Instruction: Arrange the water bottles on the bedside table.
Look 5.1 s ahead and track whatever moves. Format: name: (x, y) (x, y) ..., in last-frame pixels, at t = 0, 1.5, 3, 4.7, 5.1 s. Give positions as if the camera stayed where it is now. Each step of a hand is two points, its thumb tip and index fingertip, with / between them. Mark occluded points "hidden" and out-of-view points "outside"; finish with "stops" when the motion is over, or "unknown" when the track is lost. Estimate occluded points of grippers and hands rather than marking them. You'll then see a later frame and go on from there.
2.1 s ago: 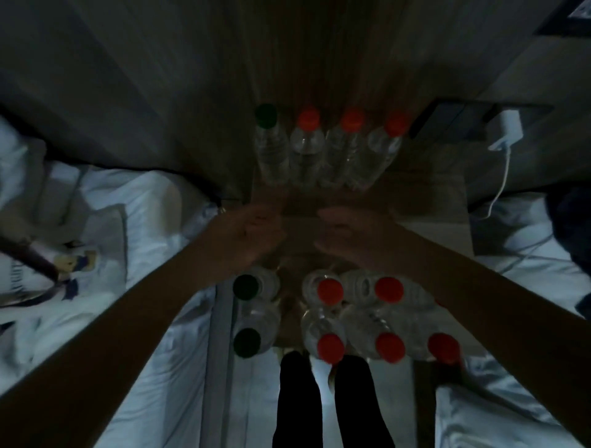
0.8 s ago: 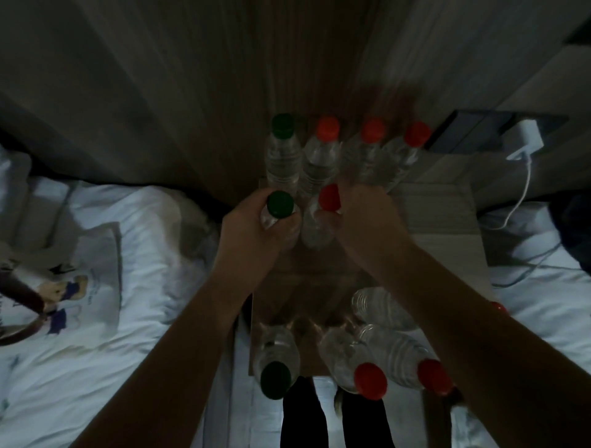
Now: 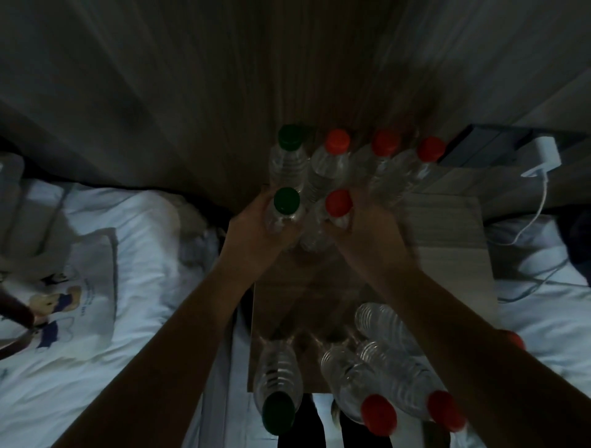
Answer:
clear bottle with red cap: (388, 326) (388, 326) (413, 287) hidden hidden
clear bottle with red cap: (503, 339) hidden (517, 303) hidden hidden
left hand: (305, 220)/(287, 190) (300, 258)/(285, 240) (445, 291)/(445, 284) unknown
right hand: (314, 219)/(331, 189) (321, 258)/(328, 254) (457, 298)/(466, 286) unknown

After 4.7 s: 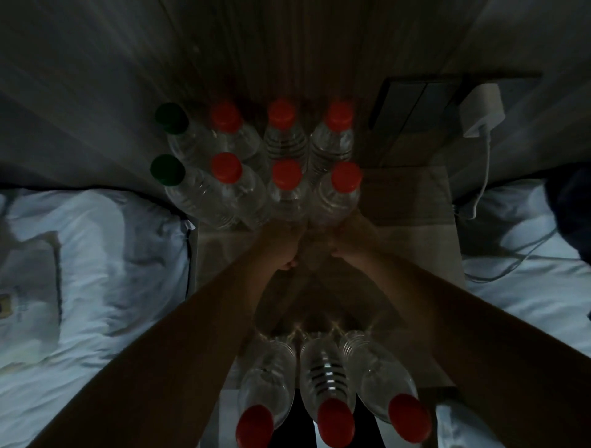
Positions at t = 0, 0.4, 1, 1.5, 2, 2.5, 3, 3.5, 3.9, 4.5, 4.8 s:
clear bottle with green cap: (214, 369) (214, 369) (214, 369) (205, 368) (200, 375) (194, 288) (196, 259) (209, 263) (206, 246) (196, 240) (195, 242)
clear bottle with red cap: (267, 383) (267, 383) (267, 383) (258, 388) (261, 376) (252, 279) (238, 262) (257, 260) (262, 241) (251, 236) (242, 240)

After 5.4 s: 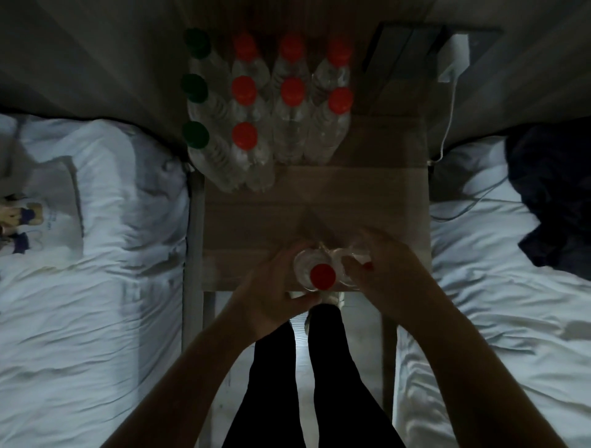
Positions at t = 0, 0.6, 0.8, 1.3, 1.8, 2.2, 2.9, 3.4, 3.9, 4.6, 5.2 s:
clear bottle with red cap: (315, 269) (316, 259) (304, 233) (294, 193) (292, 199) (290, 201) (289, 183) (290, 159) (292, 153) (295, 160) (295, 163)
clear bottle with red cap: (352, 264) (348, 252) (338, 225) (329, 198) (334, 200) (331, 198) (327, 181) (329, 161) (333, 151) (342, 160) (348, 168)
left hand: (324, 300)/(317, 251) (330, 275)/(326, 252) (319, 247)/(309, 221) (314, 199)/(299, 184) (310, 214)/(293, 180) (306, 219)/(289, 196) (298, 207)/(285, 214) (297, 186)/(278, 189) (301, 181)/(286, 186) (262, 179)/(218, 155) (241, 186)/(221, 158)
right hand: (340, 252)/(342, 234) (338, 257)/(346, 242) (327, 226)/(337, 206) (319, 193)/(329, 180) (314, 213)/(328, 183) (313, 211)/(325, 195) (317, 213)/(326, 205) (316, 193)/(321, 192) (318, 184)/(322, 182) (280, 182)/(335, 156) (302, 197)/(332, 165)

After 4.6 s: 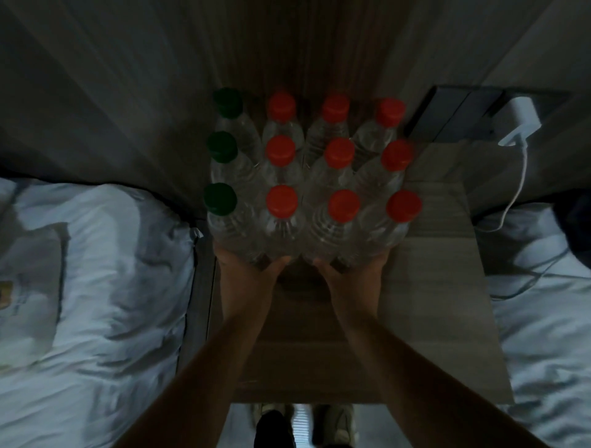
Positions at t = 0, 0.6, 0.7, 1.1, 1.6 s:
left hand: (290, 253)/(238, 223) (264, 261)/(240, 227) (271, 253)/(243, 240) (270, 254)/(241, 239) (270, 249)/(237, 224)
right hand: (312, 257)/(377, 225) (339, 275)/(369, 235) (335, 269)/(353, 238) (333, 256)/(346, 233) (332, 253)/(353, 224)

